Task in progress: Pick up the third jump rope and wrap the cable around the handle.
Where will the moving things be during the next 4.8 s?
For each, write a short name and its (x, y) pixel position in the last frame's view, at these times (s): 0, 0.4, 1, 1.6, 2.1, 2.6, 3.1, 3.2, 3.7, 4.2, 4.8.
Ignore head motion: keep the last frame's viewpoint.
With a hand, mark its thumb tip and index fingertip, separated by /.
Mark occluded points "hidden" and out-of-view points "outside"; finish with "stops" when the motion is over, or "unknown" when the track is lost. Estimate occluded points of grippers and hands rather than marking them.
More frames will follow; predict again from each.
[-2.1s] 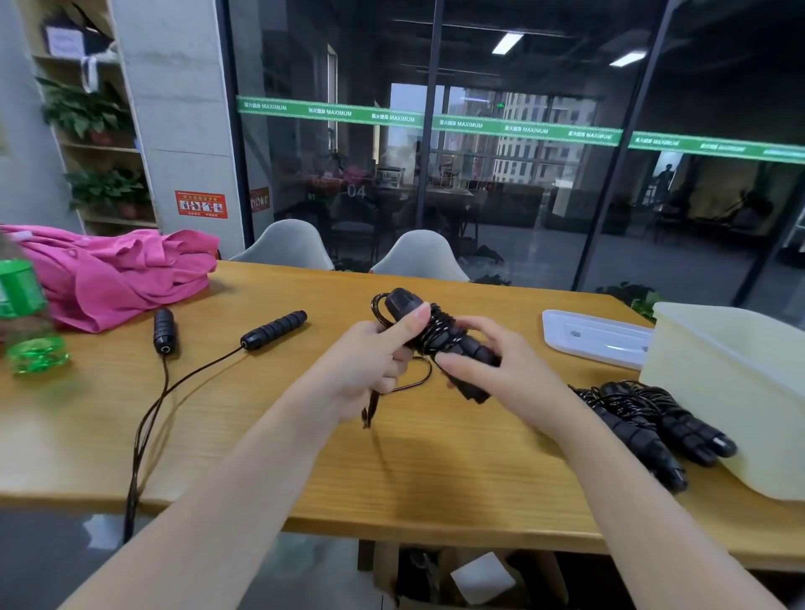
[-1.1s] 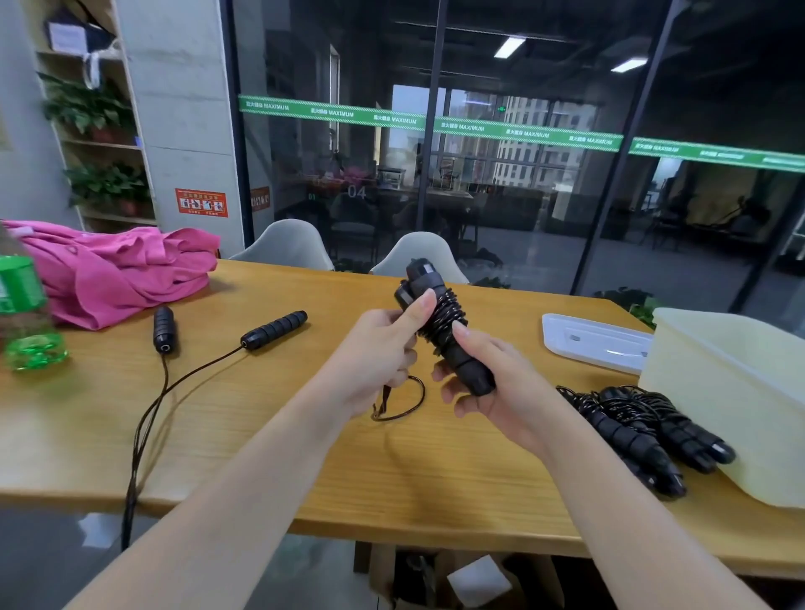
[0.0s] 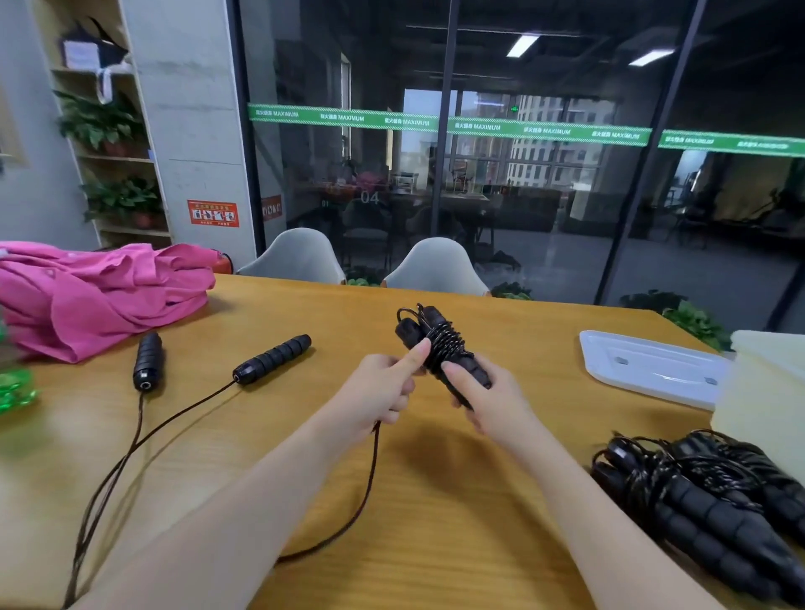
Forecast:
black jump rope with foam handles: (443, 351) (430, 368) (435, 371) (445, 368) (438, 378) (436, 372) (429, 378) (440, 390) (475, 388) (473, 386) (454, 403)
left hand: (430, 337)/(430, 370) (421, 346)/(409, 369) (424, 348)/(414, 374) (427, 349)/(421, 391) (436, 357)/(436, 381) (437, 360)/(430, 385) (429, 352)/(430, 381) (442, 372)/(444, 396) (438, 370)/(437, 360) (397, 338)/(414, 363) (414, 350)/(414, 364)
right hand: (446, 364)/(444, 365) (425, 396)/(435, 342) (431, 407)/(440, 350) (436, 378)/(446, 402) (427, 409)/(441, 356) (442, 403)/(441, 357) (434, 408)/(437, 353) (435, 409)/(437, 355) (444, 388)/(456, 374) (468, 356)/(445, 375) (433, 388)/(430, 385)

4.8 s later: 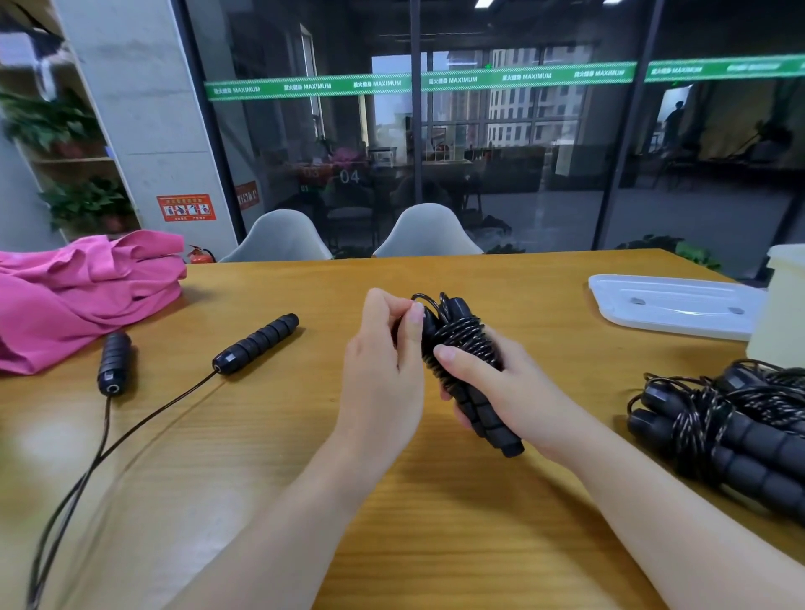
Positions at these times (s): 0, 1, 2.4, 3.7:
black jump rope with foam handles: (468, 362) (478, 378) (500, 386) (494, 377)
left hand: (413, 306)/(415, 322) (437, 329)/(431, 310) (449, 341)/(447, 291) (448, 372)/(444, 366)
right hand: (440, 348)/(436, 346) (450, 348)/(439, 358) (479, 326)/(465, 392) (462, 400)/(455, 345)

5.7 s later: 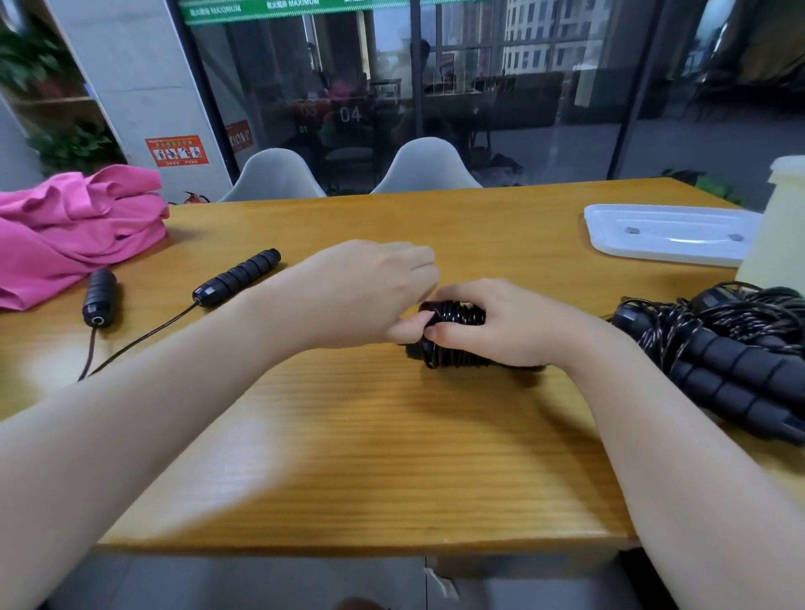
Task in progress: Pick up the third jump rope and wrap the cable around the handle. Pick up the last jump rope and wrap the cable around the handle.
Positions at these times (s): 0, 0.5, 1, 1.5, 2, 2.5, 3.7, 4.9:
black jump rope with foam handles: (458, 335) (452, 336) (451, 300) (435, 310) (428, 289) (424, 286) outside outside
left hand: (439, 311)/(420, 298) (420, 313)/(408, 322) (426, 278)/(413, 317) (395, 276)/(394, 306) (415, 296)/(387, 328) (394, 274)/(386, 284) (773, 239)/(767, 267) (315, 226)/(324, 234)
right hand: (425, 326)/(408, 317) (411, 333)/(408, 332) (419, 301)/(424, 288) (411, 353)/(420, 287) (413, 310)/(432, 261) (413, 311)/(436, 247) outside (413, 266)/(431, 220)

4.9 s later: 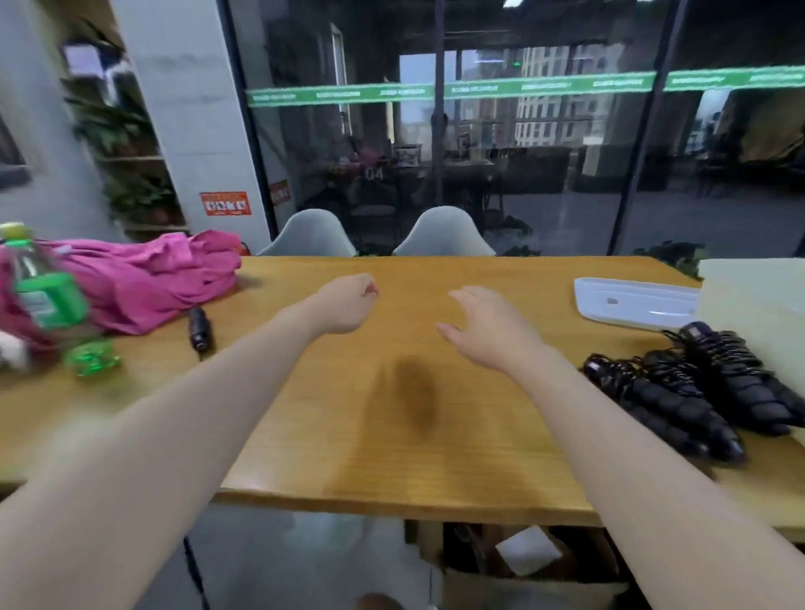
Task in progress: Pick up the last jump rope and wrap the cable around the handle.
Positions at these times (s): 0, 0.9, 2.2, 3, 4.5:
black jump rope with foam handles: (201, 337) (242, 351) (430, 338) (499, 325) (448, 303)
left hand: (372, 289)/(375, 294) (234, 320)/(216, 320) (453, 355)/(416, 331) (404, 273)/(412, 309) (368, 296)/(330, 336)
right hand: (440, 321)/(453, 289) (302, 323)/(280, 312) (460, 362)/(463, 350) (476, 364)/(449, 330) (471, 330)/(477, 328)

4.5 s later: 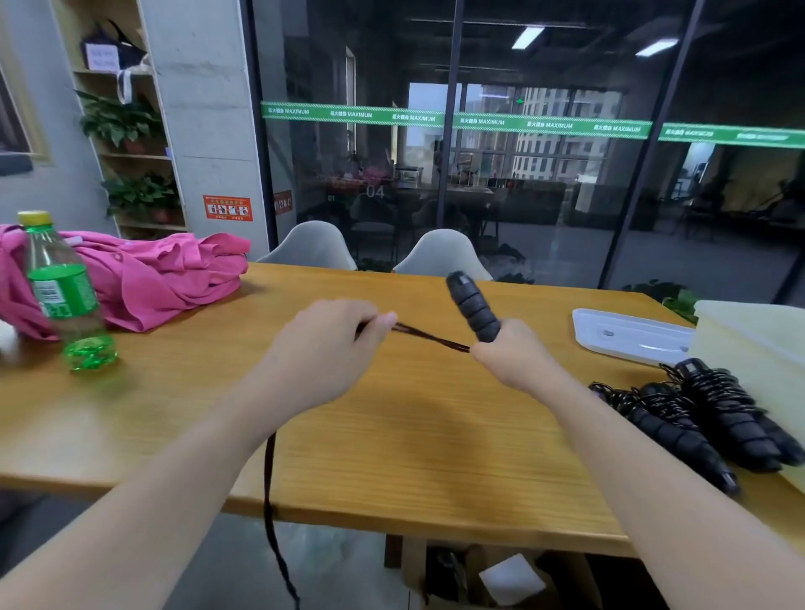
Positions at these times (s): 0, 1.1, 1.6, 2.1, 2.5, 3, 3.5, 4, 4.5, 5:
black jump rope with foam handles: (479, 322) (494, 327) (445, 393) (485, 327) (475, 384) (468, 362) (511, 328) (468, 404) (502, 328) (520, 360)
left hand: (394, 310)/(353, 346) (473, 377)/(443, 401) (458, 345)/(423, 365) (448, 351)/(448, 386) (460, 353)/(429, 384) (466, 316)/(443, 351) (463, 379)/(460, 407) (478, 364)/(453, 371) (466, 317)/(462, 348) (481, 356)/(453, 383)
right hand: (481, 351)/(488, 349) (503, 347)/(507, 342) (461, 410)/(463, 395) (492, 351)/(494, 342) (500, 399)/(499, 383) (483, 388)/(479, 364) (520, 354)/(527, 345) (491, 422)/(480, 395) (505, 356)/(499, 336) (541, 384)/(548, 366)

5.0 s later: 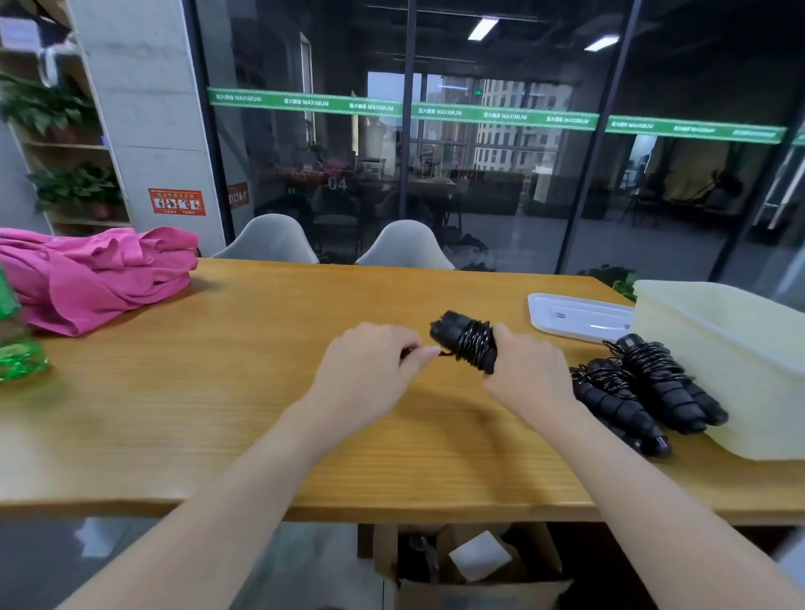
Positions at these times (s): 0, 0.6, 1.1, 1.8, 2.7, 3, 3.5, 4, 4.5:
black jump rope with foam handles: (473, 343) (451, 358) (477, 302) (440, 414) (451, 355) (446, 367) (435, 361) (456, 349) (431, 333)
left hand: (433, 340)/(408, 369) (451, 304)/(409, 330) (424, 303)/(421, 349) (465, 408)/(413, 386) (413, 352)/(421, 378) (425, 361)/(414, 375) (442, 344)/(429, 379) (401, 338)/(409, 325) (374, 260)/(369, 306)
right hand: (495, 365)/(500, 348) (467, 384)/(456, 350) (466, 343)/(466, 333) (465, 418)/(456, 405) (463, 386)/(461, 361) (464, 395)/(470, 376) (415, 393)/(440, 312) (431, 336)/(432, 322) (419, 313)/(407, 330)

